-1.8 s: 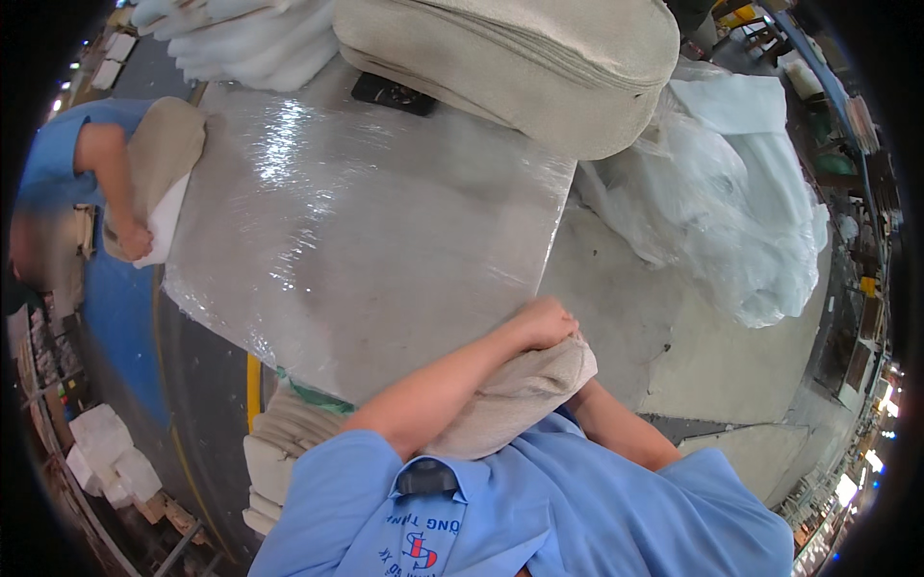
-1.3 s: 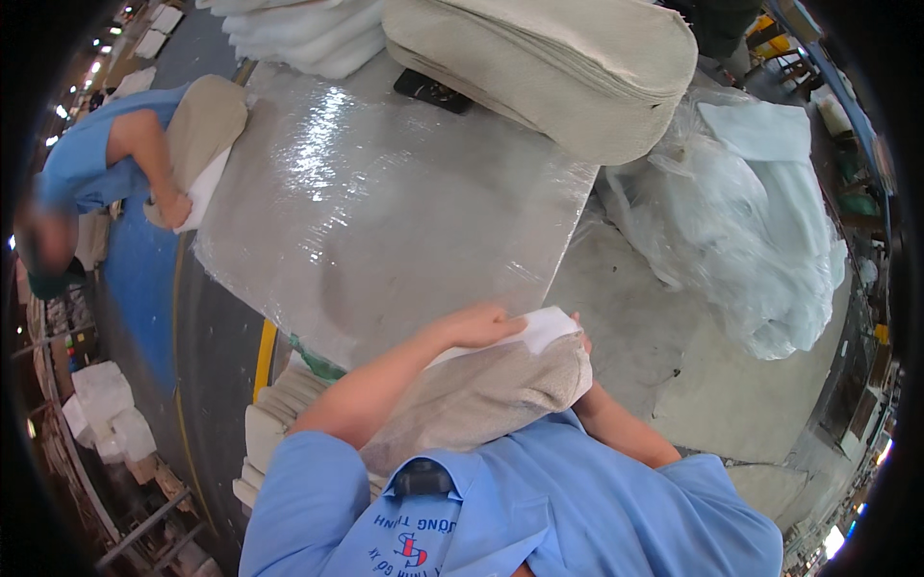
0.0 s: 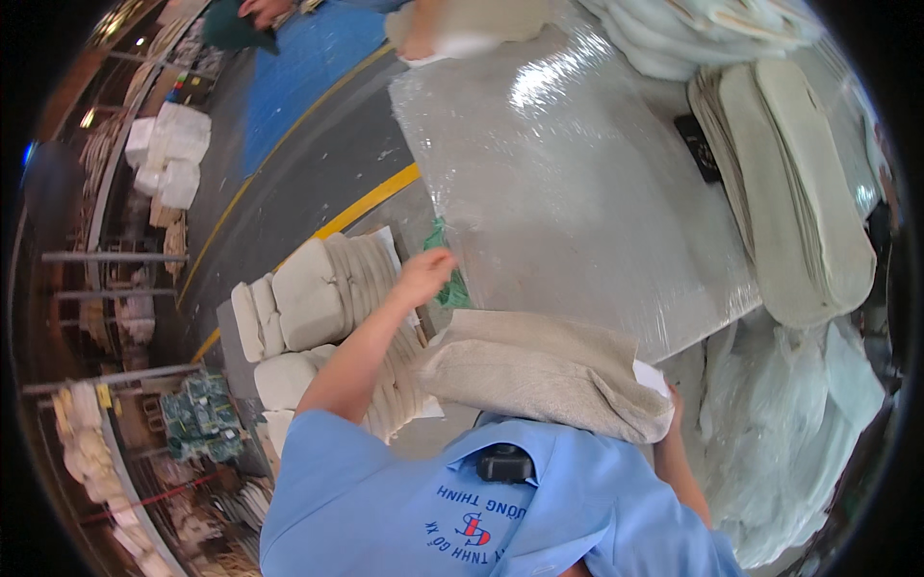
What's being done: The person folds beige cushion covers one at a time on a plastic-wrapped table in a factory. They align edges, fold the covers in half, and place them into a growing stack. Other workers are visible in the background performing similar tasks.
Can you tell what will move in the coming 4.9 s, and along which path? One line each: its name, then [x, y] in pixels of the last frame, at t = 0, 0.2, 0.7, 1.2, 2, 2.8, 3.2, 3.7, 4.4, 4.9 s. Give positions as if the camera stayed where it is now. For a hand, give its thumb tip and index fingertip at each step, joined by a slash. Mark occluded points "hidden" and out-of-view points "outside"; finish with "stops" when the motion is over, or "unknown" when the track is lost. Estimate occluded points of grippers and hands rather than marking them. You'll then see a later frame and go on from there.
beige cushion cover with white padding: [540, 372] [544, 364] [558, 335] [634, 283] [565, 352] [576, 378] [591, 386] [584, 383] [576, 386] [569, 391]
left hand: [455, 260]/[456, 266] [427, 364]/[430, 353] [533, 349]/[548, 328] [642, 261]/[635, 251] [623, 338]/[615, 342] [636, 339]/[619, 345] [656, 351]/[636, 352] [655, 359]/[640, 357] [628, 352]/[621, 348] [635, 362]/[622, 358]
right hand: [666, 374]/[655, 368] [656, 313]/[649, 317] [565, 316]/[563, 311] [643, 290]/[646, 269] [635, 390]/[636, 375] [645, 389]/[628, 367] [634, 381]/[622, 366] [609, 373]/[603, 368] [655, 377]/[657, 383] [658, 386]/[656, 393]

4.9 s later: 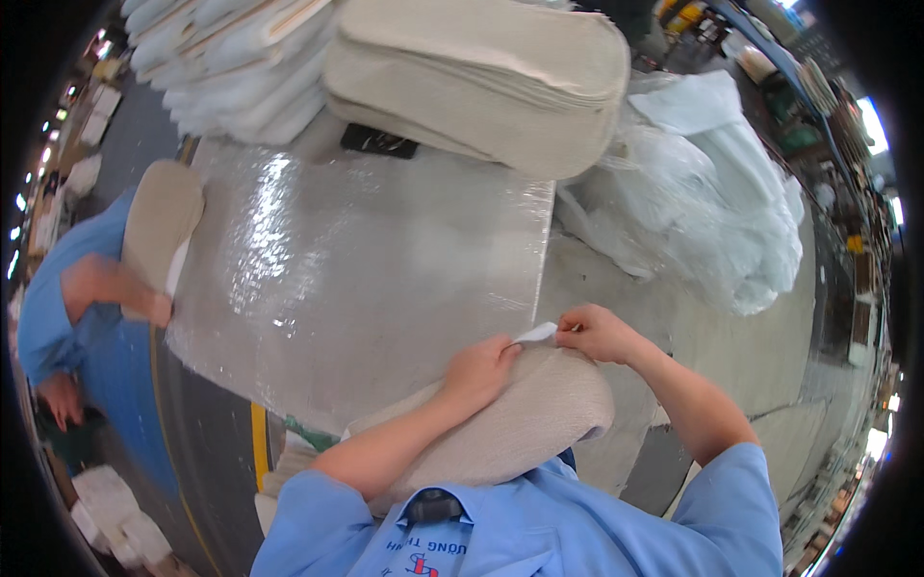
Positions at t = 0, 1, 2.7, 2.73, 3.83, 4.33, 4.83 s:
beige cushion cover with white padding: [498, 426] [470, 420] [464, 420] [465, 422] [515, 422] [500, 416] [503, 411]
left hand: [516, 348]/[506, 354] [367, 457]/[370, 452] [519, 381]/[503, 381] [524, 379]/[508, 381] [575, 365]/[574, 359] [573, 390]/[562, 368] [569, 364]/[555, 368]
right hand: [556, 337]/[563, 340] [462, 351]/[461, 338] [541, 393]/[524, 378] [544, 393]/[526, 379] [575, 372]/[550, 374] [576, 375]/[547, 372] [582, 364]/[554, 374]

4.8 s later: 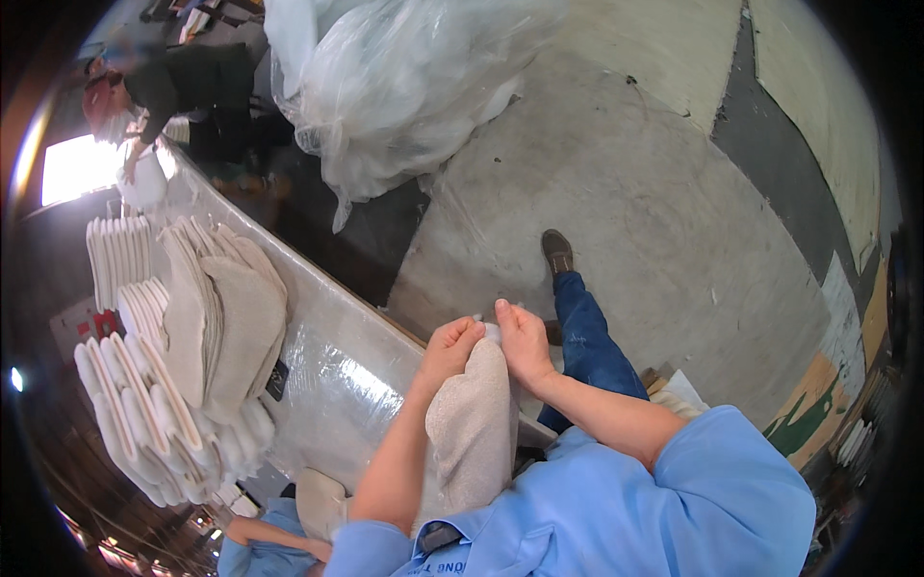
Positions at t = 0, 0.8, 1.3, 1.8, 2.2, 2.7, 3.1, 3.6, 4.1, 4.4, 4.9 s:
beige cushion cover with white padding: [472, 430] [527, 405] [543, 399] [552, 392] [524, 418] [524, 425] [496, 448] [506, 434] [498, 438] [501, 438] [499, 414]
left hand: [483, 326]/[474, 348] [482, 320]/[488, 332] [487, 313]/[498, 324] [495, 314]/[506, 321] [476, 363]/[483, 370] [471, 408]/[470, 416] [449, 448]/[454, 448] [445, 438]/[455, 438] [449, 458]/[457, 459] [454, 462]/[466, 462] [463, 498]/[465, 492]
right hand: [498, 302]/[500, 330] [494, 296]/[504, 307] [494, 298]/[503, 308] [504, 306]/[507, 317] [497, 319]/[497, 328] [463, 318]/[481, 307] [425, 407]/[433, 390] [419, 382]/[426, 369] [417, 381]/[419, 366] [435, 376]/[437, 358] [444, 394]/[435, 366]

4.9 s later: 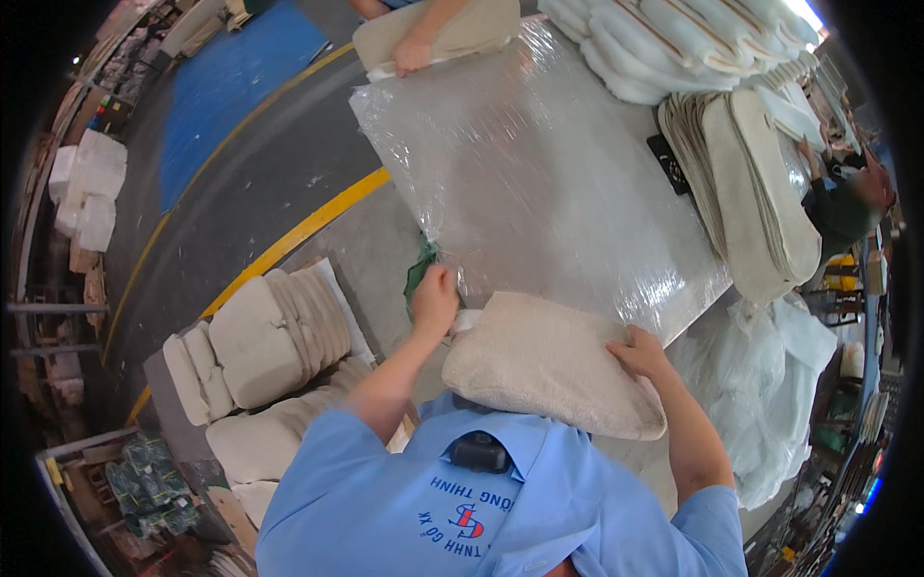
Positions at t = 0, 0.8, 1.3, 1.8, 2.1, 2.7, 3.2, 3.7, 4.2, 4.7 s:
beige cushion cover with white padding: [553, 365] [683, 352] [579, 372] [579, 364] [583, 393] [604, 411] [591, 405] [604, 411] [582, 411] [604, 416]
left hand: [462, 281]/[458, 279] [695, 322]/[682, 294] [610, 348]/[599, 346] [627, 351]/[612, 354] [631, 348]/[614, 352] [652, 359]/[636, 362] [644, 365]/[631, 370] [643, 382]/[633, 378] [638, 382]/[623, 376] [640, 397]/[626, 402]
right hand: [608, 342]/[623, 339] [645, 335]/[637, 315] [563, 389]/[560, 381] [633, 390]/[627, 373] [631, 395]/[619, 378] [620, 401]/[613, 388] [621, 401]/[611, 395] [657, 398]/[649, 400] [627, 381]/[619, 385] [653, 402]/[641, 407]

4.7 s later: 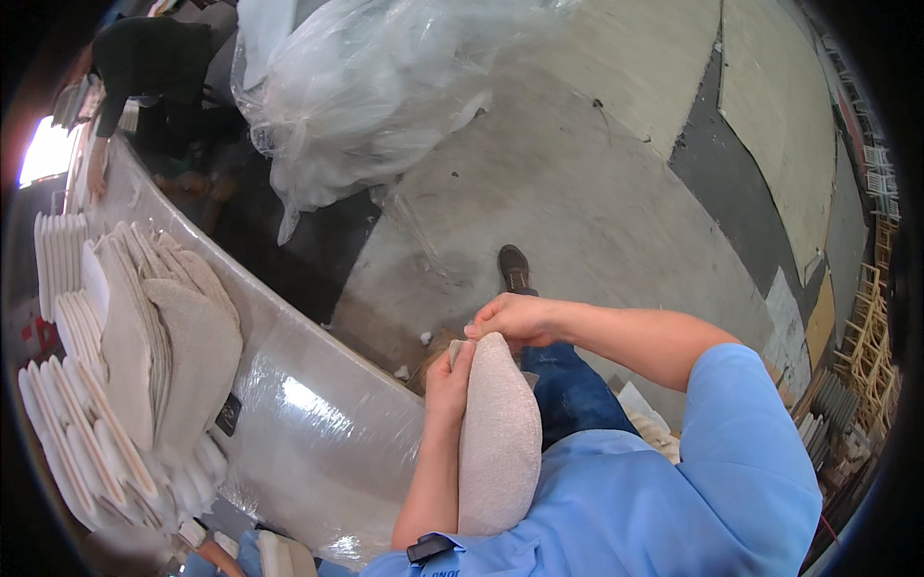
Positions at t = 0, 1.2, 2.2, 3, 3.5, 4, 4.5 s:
beige cushion cover with white padding: [498, 436] [515, 463] [507, 472] [505, 465] [478, 466] [478, 460] [495, 447]
left hand: [464, 339]/[480, 350] [497, 374]/[486, 388] [485, 384]/[486, 394] [483, 384]/[478, 375] [478, 380]/[484, 387] [471, 387]/[464, 390] [433, 413]/[430, 416]
right hand: [461, 328]/[475, 344] [496, 357]/[505, 376] [499, 371]/[494, 388] [504, 340]/[490, 376] [510, 364]/[502, 388] [518, 393]/[507, 400] [513, 399]/[502, 392]

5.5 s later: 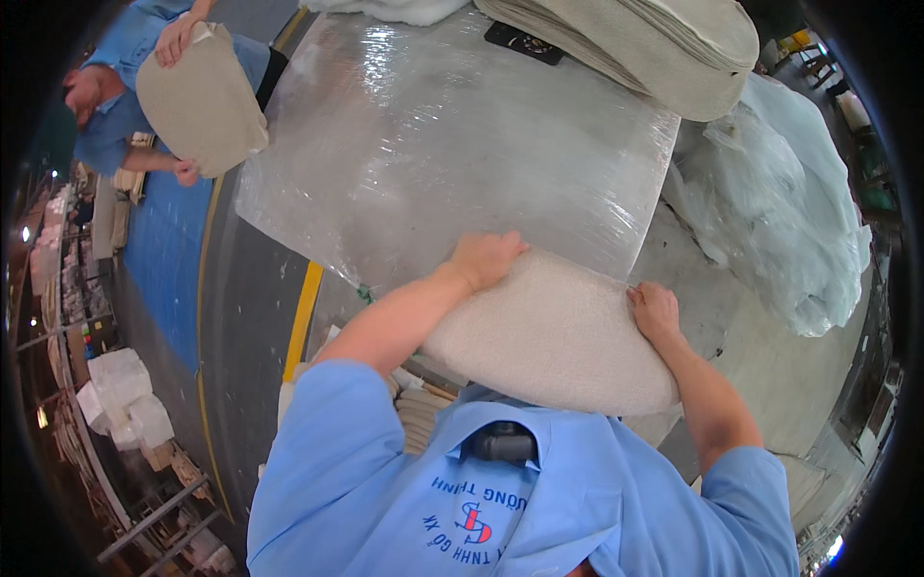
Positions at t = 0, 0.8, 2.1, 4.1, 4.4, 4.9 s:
left hand: [527, 249]/[510, 250] [560, 264]/[546, 263] [472, 252]/[449, 246] [544, 273]/[542, 274] [544, 301]/[525, 289] [551, 295]/[541, 281]
right hand: [630, 290]/[639, 295] [582, 279]/[587, 278] [668, 314]/[682, 300] [650, 308]/[601, 285] [642, 341]/[611, 324] [605, 309]/[607, 303]

